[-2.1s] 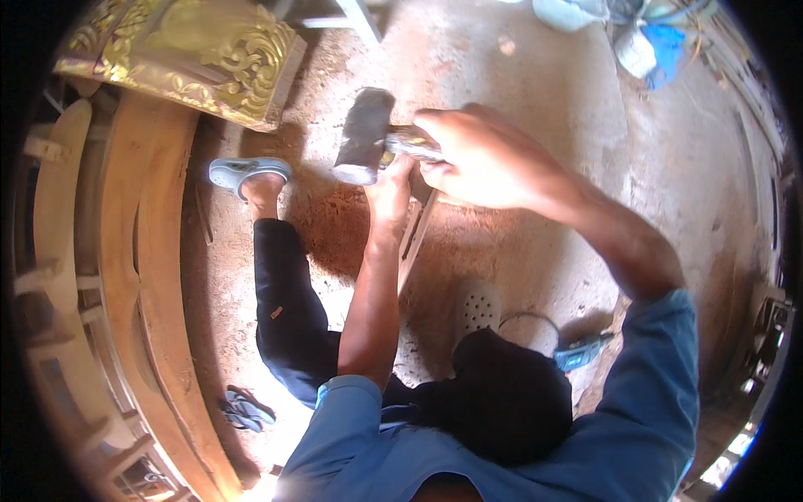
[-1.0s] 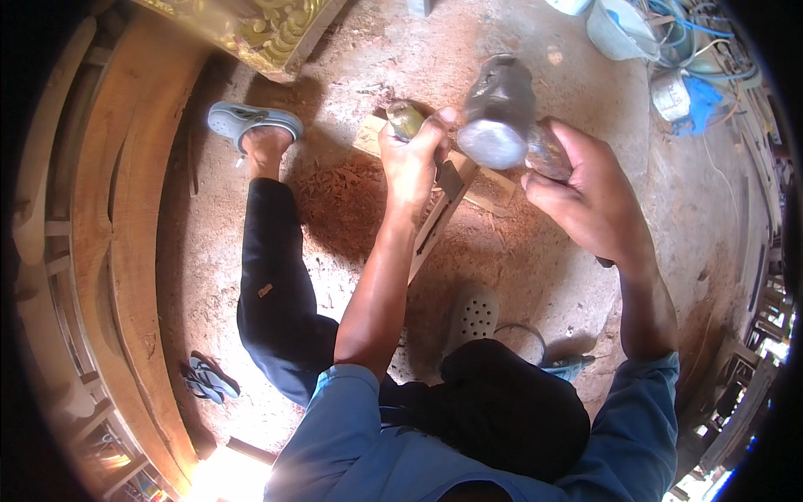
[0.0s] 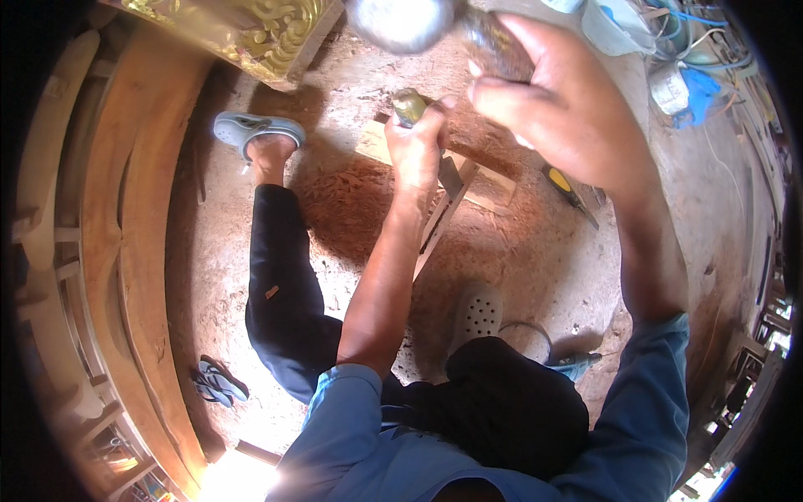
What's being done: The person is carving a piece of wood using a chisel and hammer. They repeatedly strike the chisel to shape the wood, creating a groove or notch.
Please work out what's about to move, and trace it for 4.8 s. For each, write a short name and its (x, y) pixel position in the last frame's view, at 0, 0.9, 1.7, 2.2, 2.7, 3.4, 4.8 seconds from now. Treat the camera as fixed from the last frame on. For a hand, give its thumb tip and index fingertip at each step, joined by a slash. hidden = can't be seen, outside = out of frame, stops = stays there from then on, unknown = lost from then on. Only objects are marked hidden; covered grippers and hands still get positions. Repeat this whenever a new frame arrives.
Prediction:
short-handled metal sledge hammer: (420, 18) (440, 128) outside (449, 79) (505, 177) (540, 258) (542, 259)
wood chisel with yellow-green handle: (423, 132) hidden (451, 157) (440, 163) (452, 162) (425, 172) (418, 178)
left hand: (446, 101)/(435, 120) (474, 148)/(463, 124) (485, 149)/(477, 144) (476, 145)/(468, 136) (487, 170)/(480, 163) (487, 149)/(463, 166) (445, 162)/(426, 159)
right hand: (482, 87)/(459, 45) (503, 167)/(503, 145) (566, 143)/(577, 92) (514, 183)/(529, 139) (509, 222)/(516, 207) (548, 285)/(551, 281) (548, 287)/(553, 280)

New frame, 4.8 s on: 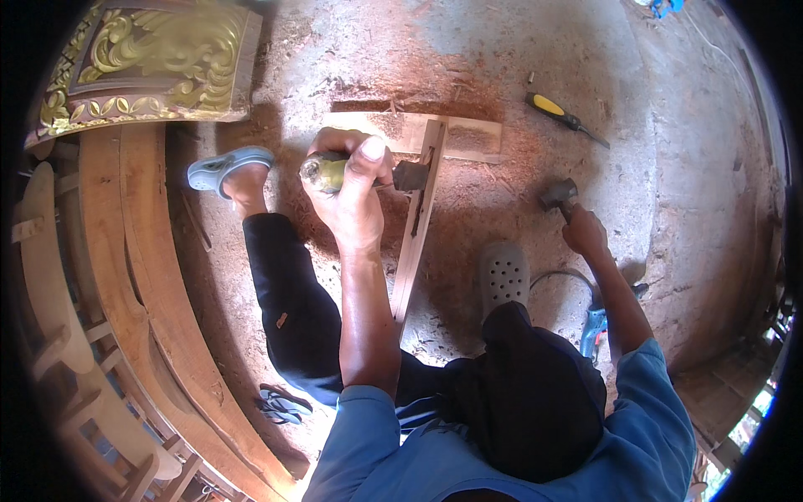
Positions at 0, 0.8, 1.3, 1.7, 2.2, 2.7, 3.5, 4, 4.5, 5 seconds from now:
short-handled metal sledge hammer: (558, 196) (560, 196) (559, 193) (521, 101) (226, 133) hidden (298, 35) (222, 53) (283, 160) (325, 145)
wood chisel with yellow-green handle: (351, 174) (354, 175) (357, 168) (361, 169) (356, 165) (386, 129) (360, 148) (351, 150) (372, 154) (386, 159)
left hand: (371, 146)/(357, 148) (377, 144)/(363, 149) (386, 133)/(370, 142) (395, 136)/(378, 145) (411, 149)/(398, 129) (428, 110)/(413, 115) (397, 118)/(382, 128) (386, 120)/(373, 125) (404, 140)/(382, 116) (414, 137)/(403, 129)
right hand: (572, 225)/(576, 217) (572, 226)/(576, 216) (569, 221)/(577, 215) (544, 162)/(551, 145) (393, 180)/(372, 136) (155, 58)/outside (399, 127)/(337, 57) (349, 109)/(283, 39) (377, 189)/(380, 150) (422, 190)/(420, 150)

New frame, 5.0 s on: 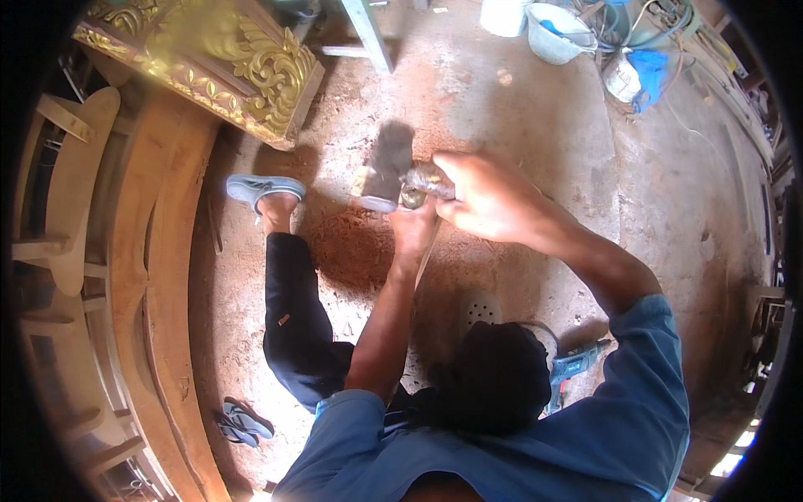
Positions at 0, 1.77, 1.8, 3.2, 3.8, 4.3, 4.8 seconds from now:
short-handled metal sledge hammer: (390, 168) (434, 179) (445, 171) (540, 274) (544, 272) (518, 233) (473, 132)
wood chisel with yellow-green handle: (412, 197) (426, 207) (426, 208) (440, 183) (374, 168) (425, 164) (427, 170)
left hand: (433, 186)/(427, 179) (460, 216)/(453, 194) (460, 220)/(454, 197) (451, 118)/(455, 144) (403, 159)/(396, 159) (458, 165)/(448, 164) (468, 180)/(464, 158)
right hand: (440, 205)/(442, 184) (465, 211)/(467, 188) (465, 209)/(470, 183) (551, 297)/(554, 291) (553, 295)/(559, 290) (525, 268)/(534, 261) (493, 193)/(500, 170)

